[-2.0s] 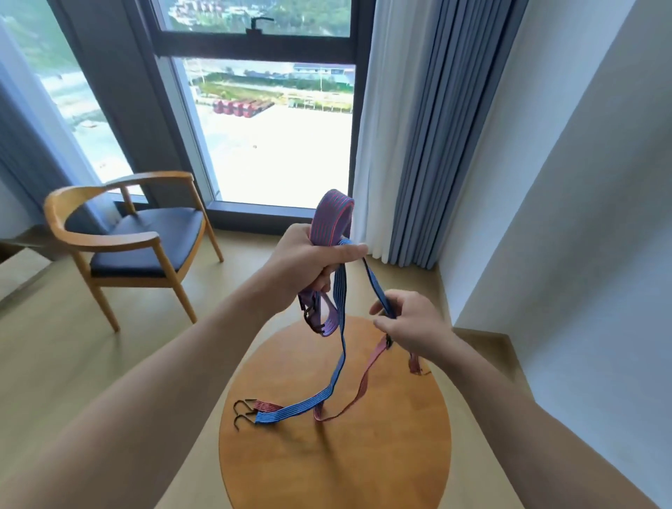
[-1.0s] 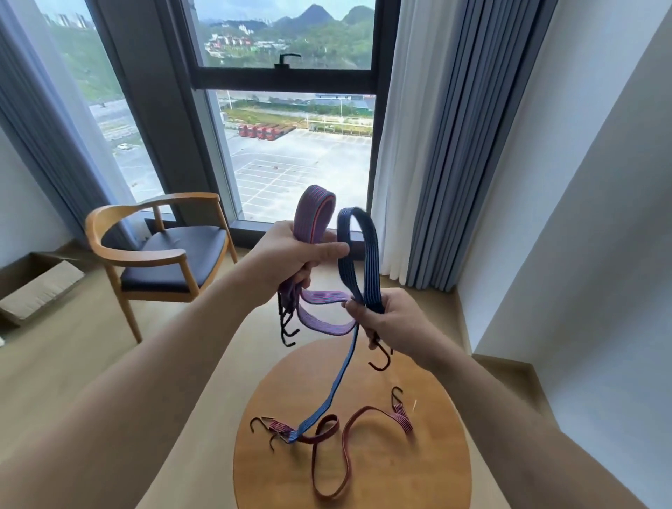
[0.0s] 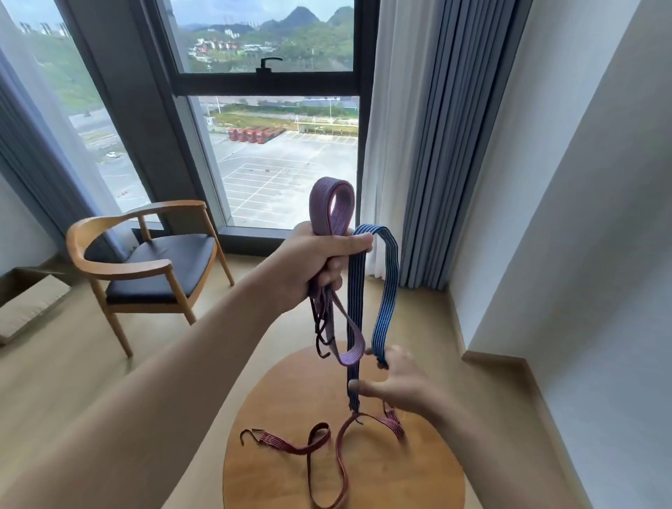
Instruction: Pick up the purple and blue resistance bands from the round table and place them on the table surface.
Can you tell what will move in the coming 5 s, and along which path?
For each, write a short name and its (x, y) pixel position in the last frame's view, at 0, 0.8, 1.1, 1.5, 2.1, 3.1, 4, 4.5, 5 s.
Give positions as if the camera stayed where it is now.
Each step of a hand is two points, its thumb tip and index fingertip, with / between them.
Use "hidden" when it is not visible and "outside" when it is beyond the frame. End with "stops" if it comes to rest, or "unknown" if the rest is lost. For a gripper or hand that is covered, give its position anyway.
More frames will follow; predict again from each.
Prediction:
purple strap with hooks: (327, 262) (308, 226) (321, 267) (369, 284) (472, 303) hidden hidden hidden hidden
blue striped strap with hooks: (362, 233) (353, 268) (364, 309) (404, 284) (531, 328) hidden hidden hidden hidden
left hand: (368, 242)/(363, 252) (341, 230)/(321, 245) (346, 286)/(327, 284) (384, 323)/(381, 308) (500, 345)/(474, 334) unknown
right hand: (346, 387)/(365, 358) (348, 341)/(357, 361) (344, 331)/(370, 337) (387, 304)/(399, 308) (503, 229)/(526, 246) unknown

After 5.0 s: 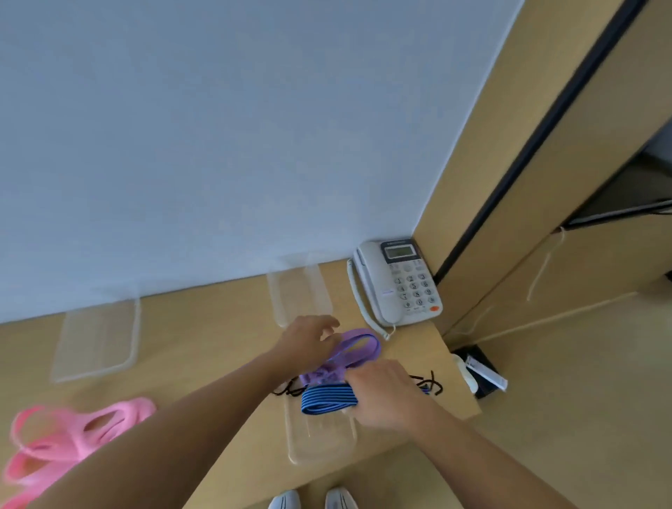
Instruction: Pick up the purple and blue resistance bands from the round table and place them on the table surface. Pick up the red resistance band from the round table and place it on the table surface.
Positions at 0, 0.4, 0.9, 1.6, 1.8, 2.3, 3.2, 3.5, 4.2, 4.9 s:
purple strap with hooks: (338, 360) (318, 342) stops
blue striped strap with hooks: (344, 397) (307, 392) (320, 407) stops
left hand: (338, 333)/(337, 325) (264, 366)/(265, 361) outside unknown
right hand: (344, 401)/(353, 385) (309, 413)/(300, 357) outside/(123, 455) unknown

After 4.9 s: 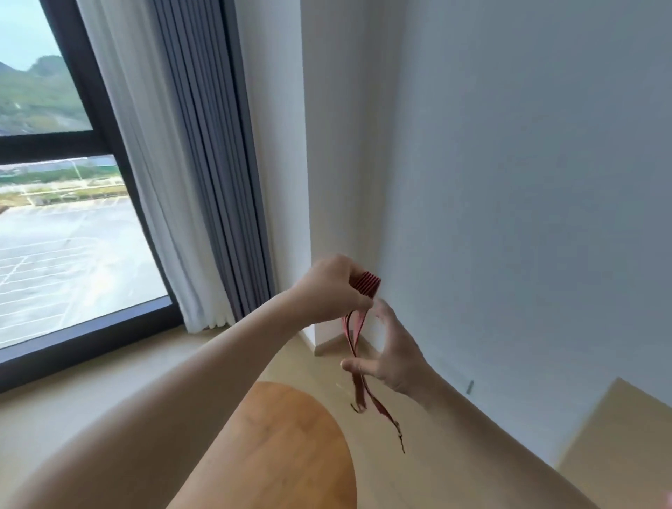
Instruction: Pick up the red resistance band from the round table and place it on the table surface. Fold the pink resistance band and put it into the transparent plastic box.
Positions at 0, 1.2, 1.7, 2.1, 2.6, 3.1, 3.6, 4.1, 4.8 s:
red striped strap with hooks: (359, 315) outside hidden hidden hidden hidden hidden hidden hidden
left hand: (369, 303)/(364, 294) outside unknown

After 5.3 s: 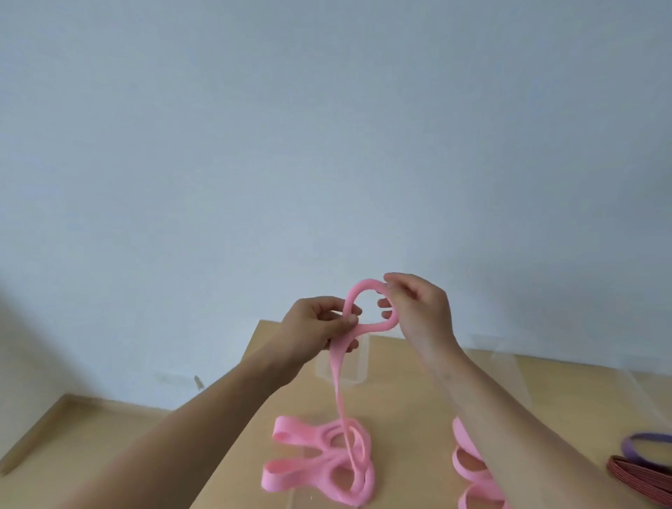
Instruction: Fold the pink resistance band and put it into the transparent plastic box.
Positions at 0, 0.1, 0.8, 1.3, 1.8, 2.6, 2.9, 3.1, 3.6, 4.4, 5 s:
pink resistance band with loop handles: (340, 346) (355, 333) (394, 300) (385, 308) (368, 304) (337, 308) (342, 312) (337, 311) (336, 312) (330, 312) (335, 303)
left hand: (354, 320)/(358, 318) (370, 300)/(372, 297) (397, 265)/(417, 261) (393, 263)/(402, 266) (372, 262)/(379, 254) (338, 262)/(350, 268) (336, 259)/(352, 275) (325, 249)/(347, 270) (331, 275)/(344, 271) (333, 274)/(345, 284) (339, 266)/(353, 272)
right hand: (391, 282)/(381, 279) (410, 271)/(397, 267) (414, 253)/(413, 243) (409, 271)/(404, 263) (383, 267)/(383, 253) (348, 264)/(347, 262) (350, 265)/(348, 271) (354, 270)/(347, 277) (340, 266)/(332, 256) (347, 262)/(334, 255) (361, 257)/(345, 249)

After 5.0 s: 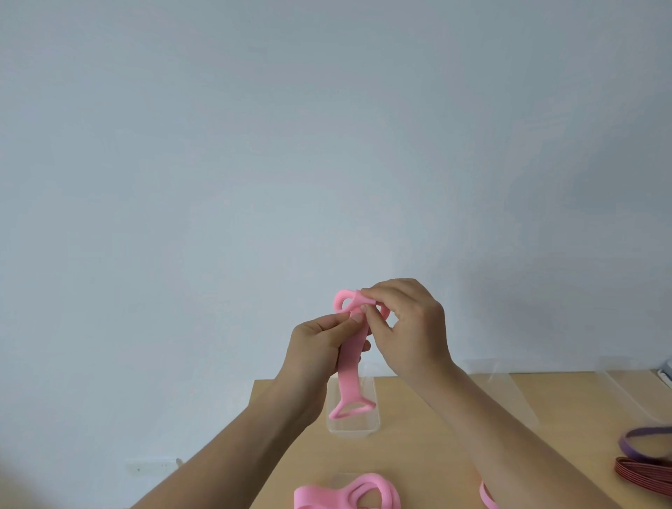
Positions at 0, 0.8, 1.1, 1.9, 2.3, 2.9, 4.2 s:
left hand: (358, 315)/(372, 320) (352, 317)/(367, 325) (353, 321)/(366, 323) (344, 338)/(366, 332) (344, 316)/(366, 324) (356, 328)/(352, 301) (354, 323)/(365, 334)
right hand: (376, 304)/(363, 299) (376, 309)/(359, 308) (360, 309)/(356, 297) (370, 312)/(361, 313) (364, 315)/(354, 316) (364, 317)/(357, 309) (367, 321)/(363, 315)

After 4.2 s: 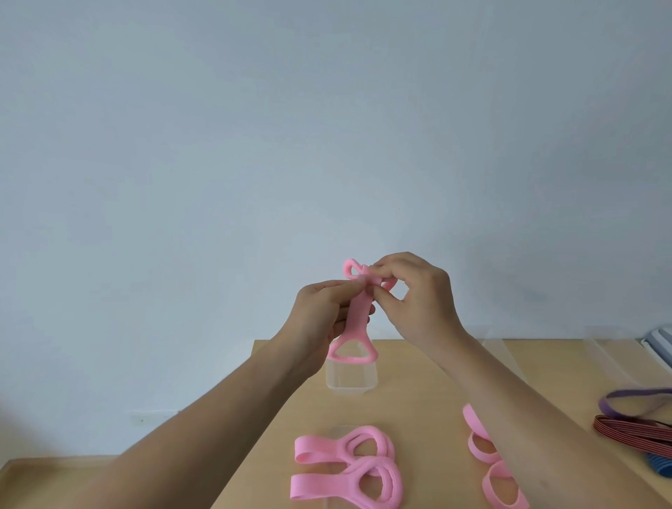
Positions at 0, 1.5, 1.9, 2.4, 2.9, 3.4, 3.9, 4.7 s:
pink resistance band with loop handles: (359, 310) (360, 311) (358, 314) (353, 324) (335, 331) (292, 348) (311, 352) (340, 333)
left hand: (362, 283)/(373, 294) (351, 263)/(377, 298) (356, 282)/(375, 304) (349, 308)/(368, 311) (335, 327)/(354, 326) (306, 326)/(322, 334) (320, 332)/(332, 345) (332, 364)/(328, 365)
right hand: (375, 282)/(372, 275) (370, 288)/(366, 279) (368, 294)/(357, 287) (361, 302)/(351, 294) (347, 314)/(341, 306) (331, 348)/(331, 343) (329, 384)/(335, 362) (354, 365)/(348, 348)

